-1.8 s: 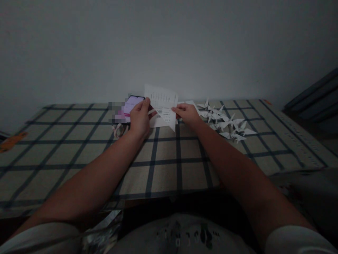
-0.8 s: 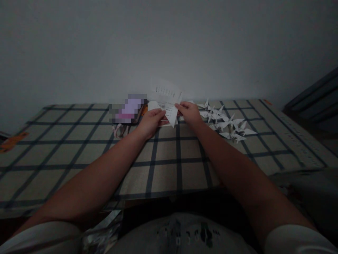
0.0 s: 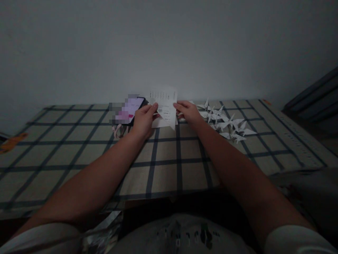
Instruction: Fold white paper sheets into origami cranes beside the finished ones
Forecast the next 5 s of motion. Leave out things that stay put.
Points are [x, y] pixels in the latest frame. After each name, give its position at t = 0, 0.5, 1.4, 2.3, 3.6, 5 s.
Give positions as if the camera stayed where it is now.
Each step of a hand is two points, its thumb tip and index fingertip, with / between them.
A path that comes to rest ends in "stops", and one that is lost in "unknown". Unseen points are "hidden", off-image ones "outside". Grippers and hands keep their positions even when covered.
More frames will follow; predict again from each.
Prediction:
printed white paper sheet: [165, 108] [167, 97] [168, 101] [165, 107] [164, 110] [158, 106]
right hand: [172, 104]/[173, 107] [179, 92]/[179, 98] [179, 99]/[179, 99] [170, 106]/[172, 109] [172, 102]/[172, 108] [167, 114]/[169, 117]

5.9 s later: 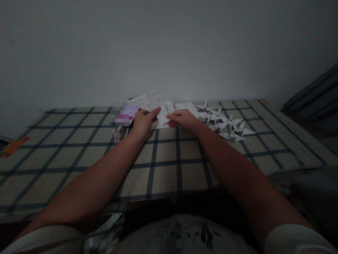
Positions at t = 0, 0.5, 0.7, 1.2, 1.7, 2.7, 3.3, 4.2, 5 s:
printed white paper sheet: [153, 104] [151, 104] [157, 106] [164, 111] [164, 111] [158, 107] [152, 104] [146, 101] [162, 119]
left hand: [161, 108]/[158, 109] [157, 105]/[155, 111] [162, 109]/[162, 110] [170, 117]/[168, 116] [169, 115]/[169, 119] [162, 110]/[162, 113] [157, 106]/[154, 116] [150, 102]/[150, 113] [162, 107]/[168, 109]
right hand: [165, 117]/[167, 122] [164, 118]/[170, 125] [165, 115]/[170, 122] [169, 108]/[172, 112] [171, 103]/[175, 111] [164, 115]/[168, 120] [165, 120]/[165, 119] [167, 112]/[168, 116] [176, 109]/[172, 104]

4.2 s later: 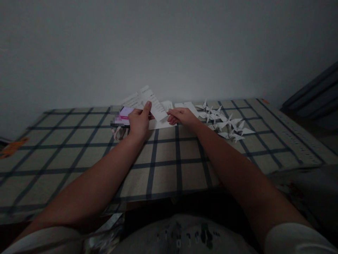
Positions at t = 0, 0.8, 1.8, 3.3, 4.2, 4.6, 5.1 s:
printed white paper sheet: [145, 101] [161, 119] [163, 135] [163, 131] [163, 126] [162, 125] [163, 122]
white paper offcut strip: hidden hidden hidden hidden [174, 116] [172, 112] [172, 106]
left hand: [149, 102]/[149, 113] [161, 107]/[168, 109] [167, 116]/[165, 118] [166, 115]/[164, 117] [167, 115]/[165, 118] [165, 112]/[164, 116] [167, 116]/[167, 116]
right hand: [166, 112]/[167, 116] [176, 109]/[172, 104] [167, 117]/[167, 117] [167, 116]/[168, 116] [169, 113]/[168, 113] stops

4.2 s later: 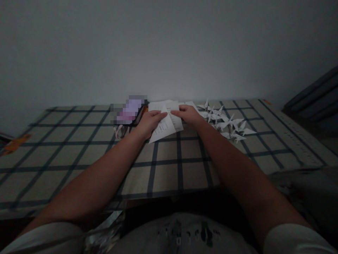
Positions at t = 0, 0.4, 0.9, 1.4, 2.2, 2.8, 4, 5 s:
printed white paper sheet: [165, 125] [164, 124] [164, 121] [164, 119] [161, 115] [158, 111] [151, 115] [170, 113]
white paper offcut strip: [176, 115] [174, 111] [174, 105] [171, 103] [169, 99] [170, 95] [183, 108] [187, 105]
left hand: [169, 114]/[166, 117] [166, 111]/[165, 115] [168, 115]/[168, 115] [167, 114]/[168, 114] [168, 114]/[168, 112] [165, 111]/[165, 108] [158, 107]/[162, 112] [166, 111]/[164, 105]
right hand: [171, 113]/[170, 112] [169, 112]/[170, 110] [171, 112]/[170, 112] [170, 111]/[172, 111] [172, 109]/[174, 111] [173, 107]/[175, 110] [191, 112]/[189, 105] [169, 109]/[176, 115]

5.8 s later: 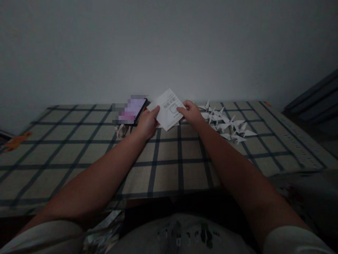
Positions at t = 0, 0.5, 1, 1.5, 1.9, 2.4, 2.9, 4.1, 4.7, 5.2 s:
printed white paper sheet: [168, 109] [172, 116] [176, 114] [169, 112] [165, 113] [161, 113] [162, 113] [166, 116] stops
left hand: [161, 105]/[162, 105] [170, 114]/[168, 111] [171, 115]/[169, 112] [163, 106]/[162, 102] [165, 110]/[164, 110] [168, 114]/[166, 115] [165, 111]/[165, 113] [167, 109]/[166, 107] [166, 109]/[164, 109] [164, 108]/[161, 108]
right hand: [176, 108]/[181, 109] [174, 107]/[177, 110] [176, 105]/[179, 108] [176, 104]/[180, 105] [173, 108]/[174, 108] [171, 114]/[171, 114] [172, 112]/[172, 112] [168, 110]/[168, 111] [168, 113]/[166, 114] [168, 113]/[167, 116]

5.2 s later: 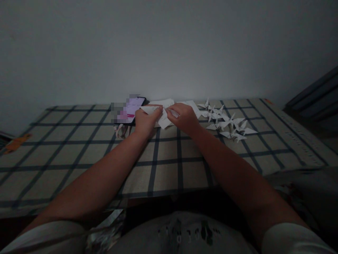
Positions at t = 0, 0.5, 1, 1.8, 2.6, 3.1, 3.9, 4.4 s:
printed white paper sheet: [164, 117] [170, 111] [184, 103] [177, 116] [170, 109] [168, 112] [163, 108] [165, 112]
thin white paper sliver: hidden [158, 107] [158, 100] hidden hidden hidden hidden hidden
left hand: [163, 107]/[160, 107] [159, 107]/[159, 107] [153, 103]/[152, 102] [169, 114]/[168, 115] [165, 109]/[166, 109] unknown
right hand: [167, 112]/[166, 115] [173, 107]/[173, 109] [187, 92]/[188, 96] [177, 110]/[178, 112] [172, 109]/[176, 113] [170, 111]/[175, 115] [179, 107]/[178, 101] [170, 124]/[162, 111]

